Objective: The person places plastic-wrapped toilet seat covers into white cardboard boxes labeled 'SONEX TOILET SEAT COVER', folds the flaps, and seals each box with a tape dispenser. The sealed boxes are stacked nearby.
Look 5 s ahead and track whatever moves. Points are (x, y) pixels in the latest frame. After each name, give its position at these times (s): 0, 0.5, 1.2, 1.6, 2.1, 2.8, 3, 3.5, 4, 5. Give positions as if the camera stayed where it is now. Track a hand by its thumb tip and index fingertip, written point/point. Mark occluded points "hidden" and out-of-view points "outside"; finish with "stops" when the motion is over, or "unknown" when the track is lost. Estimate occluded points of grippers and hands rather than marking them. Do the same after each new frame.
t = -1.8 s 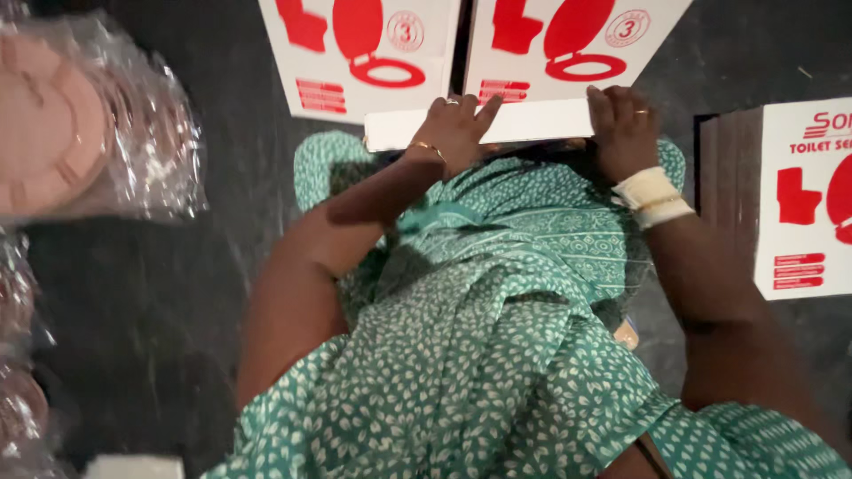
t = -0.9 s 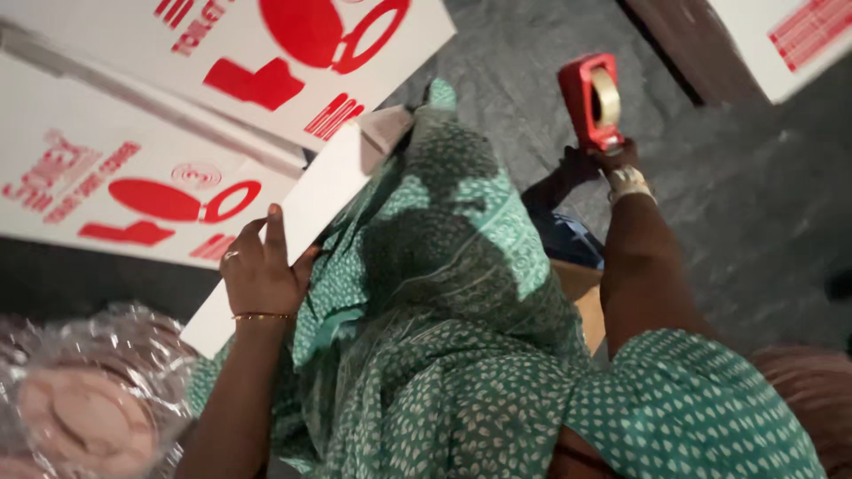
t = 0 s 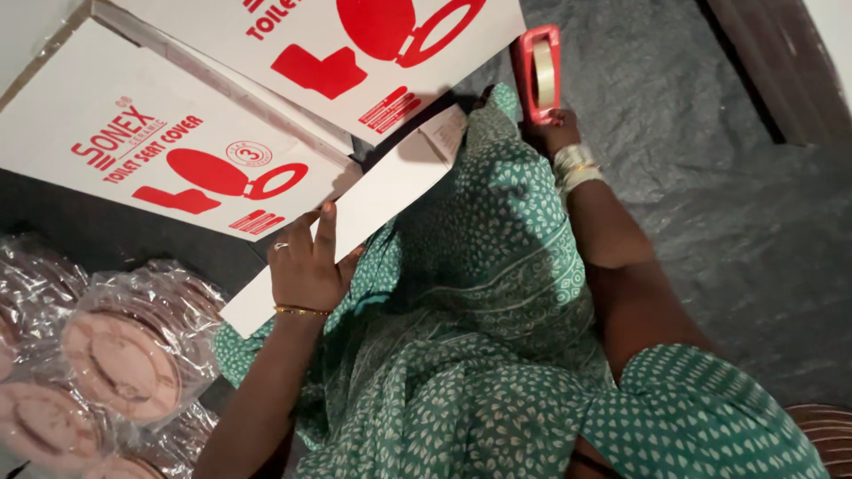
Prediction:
white Sonex toilet seat cover box: (349, 217) (336, 219) (342, 228) (345, 231) (350, 221) (371, 226) (376, 220) (384, 213) (381, 217) (375, 220)
red tape dispenser: (539, 75) (566, 96) stops
left hand: (359, 246)/(322, 200) (352, 250)/(311, 206) (367, 245)/(330, 196) (375, 243)/(350, 203) (398, 210)/(351, 154) (322, 317)/(269, 281) (329, 317)/(275, 284) (334, 314)/(277, 284) (325, 316)/(283, 281) (361, 321)/(311, 277)
right hand: (520, 115)/(536, 110) (538, 156)/(536, 156) (467, 199)/(466, 194) (379, 215)/(384, 231) (391, 234)/(387, 227) (549, 168)/(565, 169) (549, 119)/(586, 104) (568, 136)/(570, 134) (619, 91)/(625, 95) (340, 263)/(352, 277)

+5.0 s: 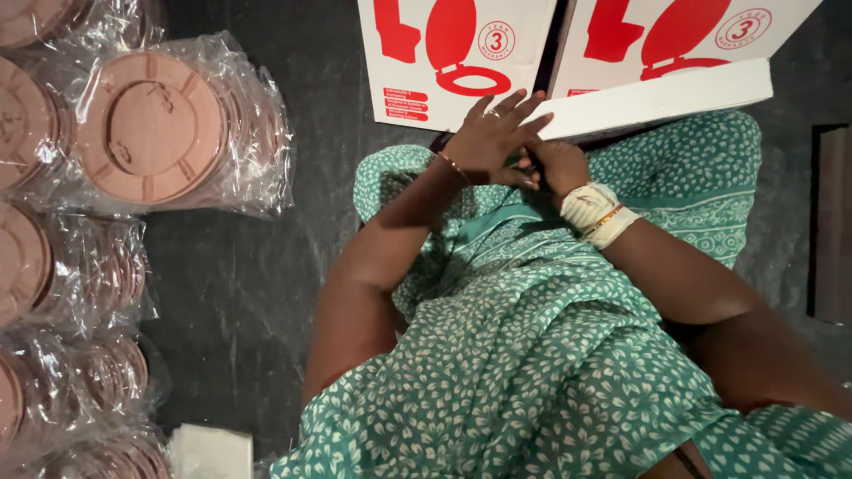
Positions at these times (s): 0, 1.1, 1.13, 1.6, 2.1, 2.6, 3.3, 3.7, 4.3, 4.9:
white Sonex toilet seat cover box: (626, 106) (479, 142) (479, 144) (667, 136) outside outside outside outside outside outside
white Sonex toilet seat cover box: (672, 33) (672, 33) (672, 33) (672, 33) (672, 33) (672, 33) (672, 33) (672, 33) (672, 33) (725, 94)
left hand: (531, 184)/(546, 115) (368, 169)/(355, 136) (368, 168)/(354, 136) (380, 147)/(354, 114) (495, 144)/(479, 111) (499, 136)/(480, 113) (495, 146)/(481, 123) (501, 145)/(489, 124) (493, 175)/(484, 160) (527, 155)/(519, 113)
right hand: (532, 138)/(523, 159) (584, 161)/(592, 126) (581, 162)/(587, 126) (731, 186)/(758, 128) outside outside/(843, 228) outside outside outside (671, 121)/(679, 108)

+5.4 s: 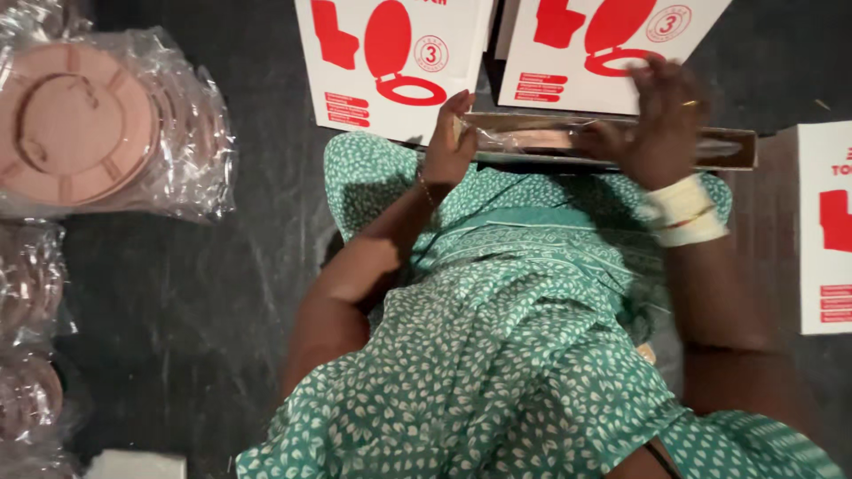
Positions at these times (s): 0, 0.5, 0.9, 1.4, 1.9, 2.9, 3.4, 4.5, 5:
white Sonex toilet seat cover box: (592, 144) (606, 147) (595, 117) (579, 126) (536, 140) (534, 153) (523, 167) (538, 131) (546, 130)
left hand: (467, 131)/(460, 94) (475, 131)/(461, 94) (474, 119)/(452, 102) (467, 119)/(447, 89) (442, 145)/(437, 109) (427, 139)/(408, 125) (475, 196)/(477, 149) (532, 156)/(527, 94) (542, 157)/(554, 100)
right hand: (597, 128)/(625, 83) (594, 179)/(598, 167) (564, 134)/(561, 113) (686, 110)/(715, 98) (648, 164)/(659, 137) (617, 155)/(634, 139) (592, 151)/(602, 138) (588, 145)/(595, 102) (573, 141)/(584, 96)

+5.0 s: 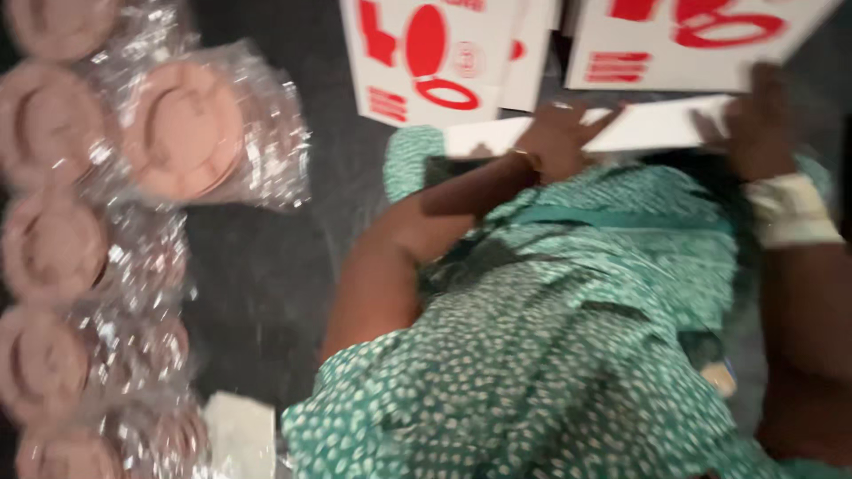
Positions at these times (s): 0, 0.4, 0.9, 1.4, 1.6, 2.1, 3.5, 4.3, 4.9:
white Sonex toilet seat cover box: (606, 129) (578, 124) (595, 91) (610, 91) (613, 95) (602, 109) (583, 123) (597, 112) (579, 105)
left hand: (599, 157)/(618, 96) (576, 148)/(591, 119) (585, 119)/(597, 59) (598, 116)/(602, 61) (598, 117)/(604, 60) (591, 144)/(609, 80) (603, 155)/(623, 85) (519, 145)/(502, 95) (506, 146)/(488, 97)
right hand: (636, 141)/(653, 92) (823, 103)/(794, 93) (691, 200)/(695, 208) (677, 221)/(678, 228) (675, 221)/(672, 226) (811, 178)/(818, 180) (685, 171)/(695, 154) (704, 207)/(692, 214) (724, 215)/(731, 221)

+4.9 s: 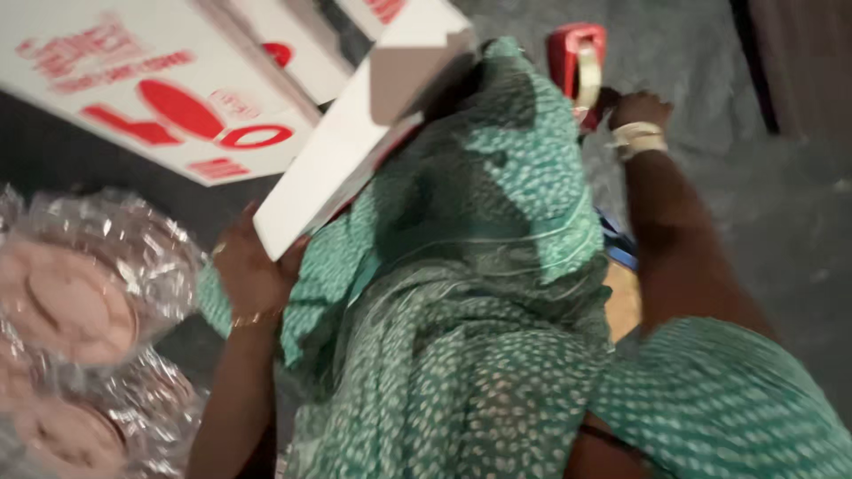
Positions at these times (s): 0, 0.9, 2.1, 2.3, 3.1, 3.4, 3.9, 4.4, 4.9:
white Sonex toilet seat cover box: (366, 133) (407, 153) (286, 216) (287, 201) outside outside outside outside outside
white Sonex toilet seat cover box: (146, 87) (146, 87) (146, 87) (146, 87) (146, 87) (146, 87) (146, 87) (146, 87) (237, 94)
left hand: (313, 230)/(259, 195) (351, 219)/(314, 194) (256, 266)/(215, 228) (254, 262)/(213, 226) (325, 177)/(278, 144) (361, 191)/(318, 149) (362, 192)/(326, 155) (376, 185)/(345, 147) (420, 179)/(387, 134)
right hand: (616, 99)/(628, 98) (360, 182)/(370, 196) (417, 179)/(411, 147) (414, 171)/(395, 127) outside (850, 71)/outside outside outside (295, 34)/outside

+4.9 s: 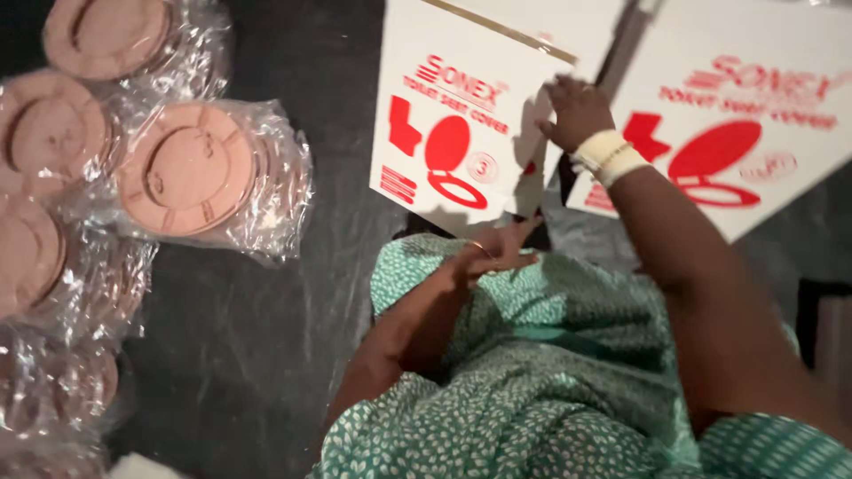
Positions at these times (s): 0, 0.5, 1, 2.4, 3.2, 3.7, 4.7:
white Sonex toilet seat cover box: (459, 120) (489, 181) (548, 231) (578, 227) (574, 233) (567, 214) (566, 200)
left hand: (537, 259)/(538, 216) (462, 169)/(430, 148) (449, 181)/(427, 164) (494, 247)/(496, 206) (546, 245)/(564, 201) (576, 242)/(584, 184) (572, 222)/(584, 171)
right hand: (551, 123)/(561, 92) (570, 214)/(578, 198) (663, 268)/(693, 259) (588, 246)/(594, 235) (604, 244)/(623, 211) unknown

